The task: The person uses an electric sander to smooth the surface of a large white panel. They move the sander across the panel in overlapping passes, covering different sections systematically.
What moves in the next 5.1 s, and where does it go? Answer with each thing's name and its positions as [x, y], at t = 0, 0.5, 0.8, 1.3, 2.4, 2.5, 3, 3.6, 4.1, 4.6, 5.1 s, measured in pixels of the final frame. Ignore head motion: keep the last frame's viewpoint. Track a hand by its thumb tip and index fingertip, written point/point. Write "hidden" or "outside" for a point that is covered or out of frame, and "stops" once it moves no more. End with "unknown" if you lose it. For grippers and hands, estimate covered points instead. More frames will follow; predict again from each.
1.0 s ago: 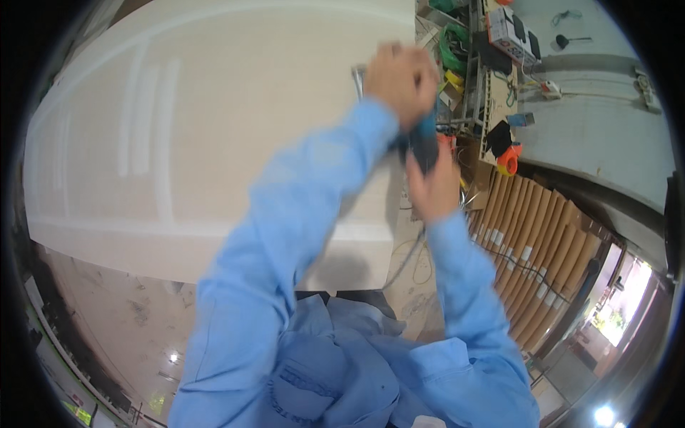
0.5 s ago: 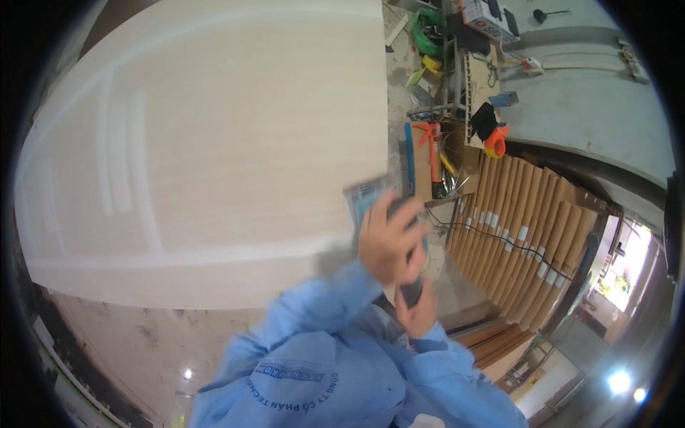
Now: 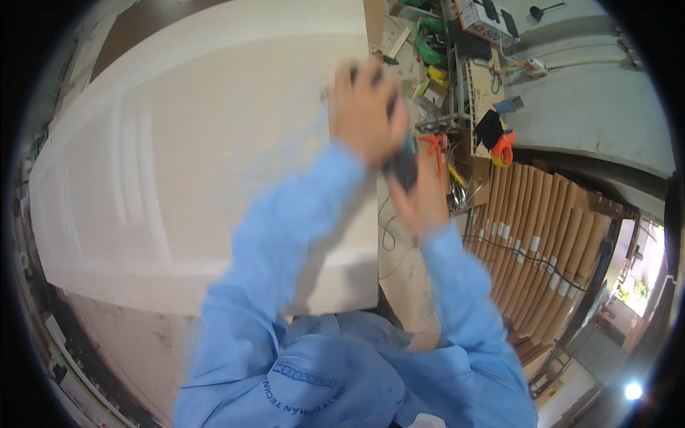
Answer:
teal and black electric sander: [380, 126] [380, 25] [380, 131] [245, 36] [192, 61] [178, 60] [150, 212] [92, 119] [167, 250] [190, 47] [270, 180]
left hand: [398, 103]/[397, 80] outside [392, 125]/[390, 98] [248, 8]/outside [134, 281]/[130, 295] [133, 281]/[129, 296] [131, 284]/[132, 298] [134, 283]/[136, 299] [133, 286]/[134, 299] [134, 284]/[136, 299] [131, 276]/[133, 289]
right hand: [389, 177]/[406, 154] [387, 52]/[402, 45] [401, 190]/[411, 169] [268, 58]/[283, 44] [218, 77]/[232, 60] [198, 71]/[212, 54] [182, 218]/[170, 197] [102, 118]/[106, 103] [200, 250]/[184, 234] [211, 58]/[231, 39] [306, 217]/[326, 189]

